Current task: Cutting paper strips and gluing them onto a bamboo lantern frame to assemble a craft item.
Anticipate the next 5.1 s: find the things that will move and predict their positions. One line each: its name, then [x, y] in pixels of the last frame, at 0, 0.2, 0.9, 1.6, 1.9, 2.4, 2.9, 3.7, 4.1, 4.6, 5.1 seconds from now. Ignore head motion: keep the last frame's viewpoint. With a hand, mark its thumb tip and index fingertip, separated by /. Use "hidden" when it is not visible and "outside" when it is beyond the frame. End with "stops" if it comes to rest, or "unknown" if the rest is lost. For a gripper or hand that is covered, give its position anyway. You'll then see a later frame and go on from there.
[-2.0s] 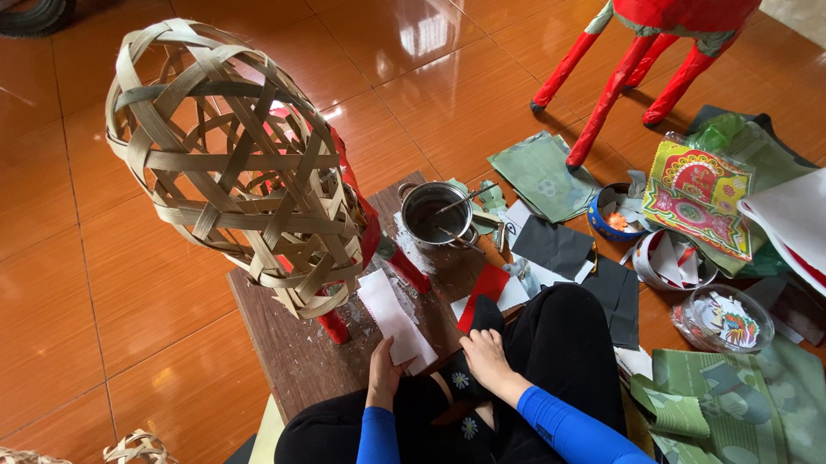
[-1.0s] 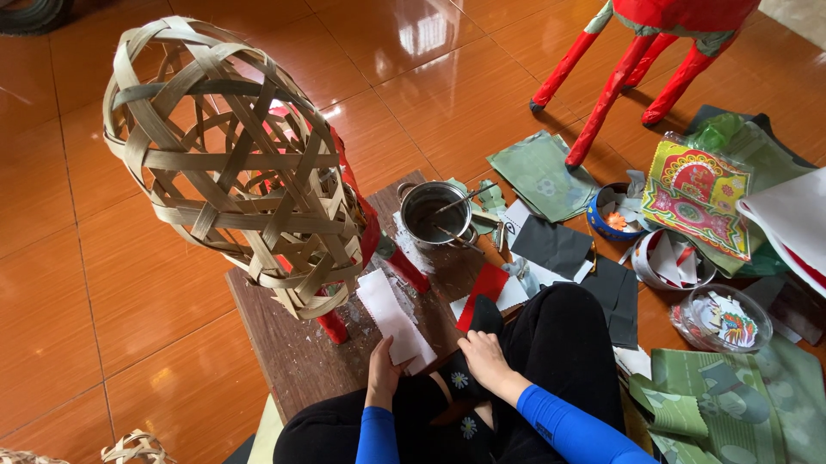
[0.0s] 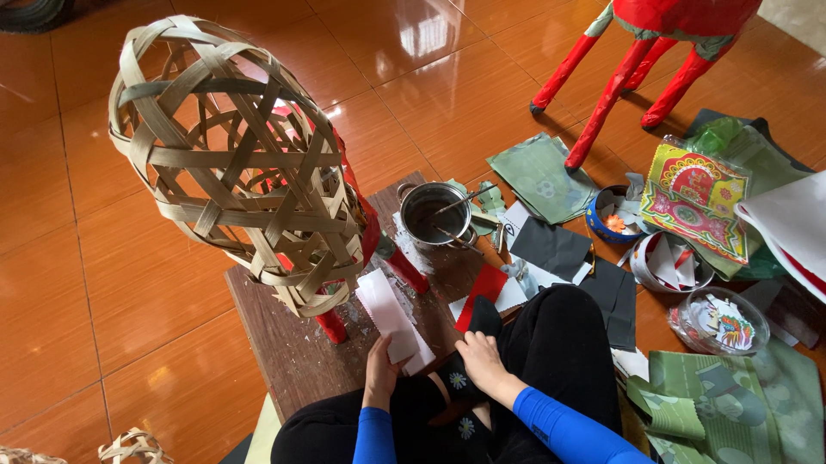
red paper strip with white back: [385, 314] [382, 315] [372, 323] [288, 286] [252, 290] [304, 261] [342, 220] [347, 226] [360, 219] stops
stack of white paper strips: [416, 345] [416, 345] [416, 345] [416, 345] [416, 345] [416, 345] [416, 345] [416, 345] [416, 345] [416, 345] [392, 338]
left hand: [387, 335]/[397, 330] [376, 331]/[386, 328] [387, 360]/[366, 331] [225, 292]/[240, 290] [228, 254]/[250, 258] [271, 246]/[248, 242] [230, 267]/[245, 253] [198, 295]/[210, 271] [197, 315]/[205, 287] [357, 355]/[366, 351] [367, 352]/[373, 346]
right hand: [463, 352]/[460, 350] [461, 351]/[459, 349] [407, 339]/[405, 340] [370, 230]/[369, 235] [355, 211]/[352, 219] [349, 201]/[347, 204] [336, 186]/[326, 172] [324, 160]/[310, 169] [377, 175]/[364, 159] [411, 368]/[400, 343] [407, 362]/[395, 344]

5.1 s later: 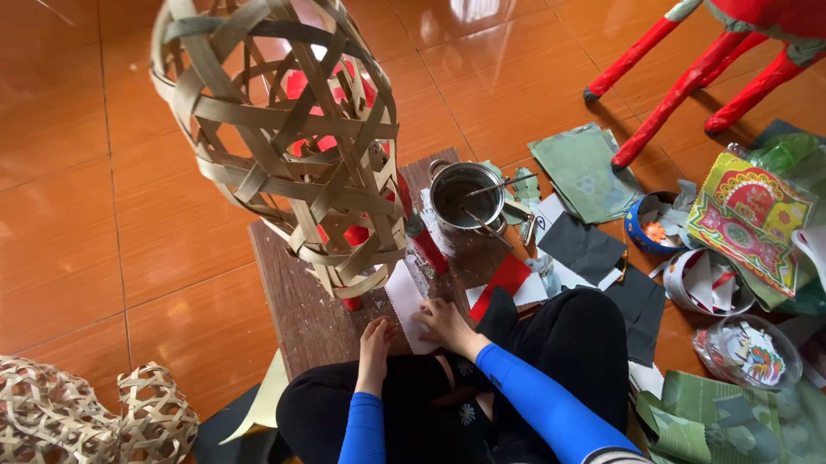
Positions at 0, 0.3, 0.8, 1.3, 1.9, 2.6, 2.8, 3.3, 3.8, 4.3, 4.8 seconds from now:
red paper strip with white back: [409, 305] [409, 304] [405, 299] [411, 290] [414, 289] [412, 289] [414, 290] [412, 293] [399, 290] [400, 289] [396, 270]
thin glue spreader stick: [487, 228] [487, 228] [487, 228] [487, 228] [487, 228] [486, 214] [474, 223] [467, 238] [463, 299] [375, 267] [428, 305]
left hand: [383, 318]/[389, 314] [387, 320]/[394, 315] [415, 324]/[413, 319] [405, 307]/[410, 316] [419, 317]/[412, 307] [410, 319]/[402, 307] [406, 319]/[400, 309] [400, 317]/[394, 309] [402, 310]/[398, 307] [404, 310]/[399, 309] [399, 290]/[403, 294]
right hand: [420, 334]/[411, 315] [421, 328]/[414, 315] [435, 343]/[418, 320] [434, 327]/[426, 323] [465, 244]/[466, 233] [509, 237]/[501, 232] [491, 255]/[484, 242] [477, 253]/[473, 251] [504, 292]/[490, 286] [410, 278]/[406, 276] [477, 336]/[463, 327]

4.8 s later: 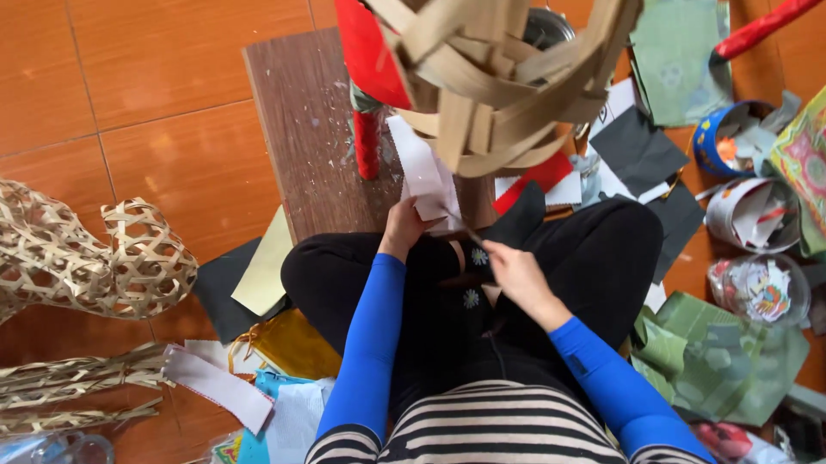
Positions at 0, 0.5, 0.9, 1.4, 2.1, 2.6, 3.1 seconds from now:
red paper strip with white back: [419, 170] [431, 209] [428, 223] [419, 211] [427, 203] [425, 191] [428, 170]
thin glue spreader stick: [465, 228] [469, 198] [462, 194] [454, 190] [564, 122] [544, 132] hidden
left hand: [417, 193]/[419, 197] [416, 202]/[422, 199] [419, 205]/[410, 210] [415, 210]/[412, 214] [407, 208]/[421, 201] [405, 215]/[396, 193] [366, 203]/[360, 196]
right hand: [494, 261]/[481, 249] [477, 214]/[466, 201] [451, 194]/[445, 193] [457, 194]/[449, 181] [568, 155]/[561, 142] [454, 215]/[454, 213] [523, 145]/[525, 142]

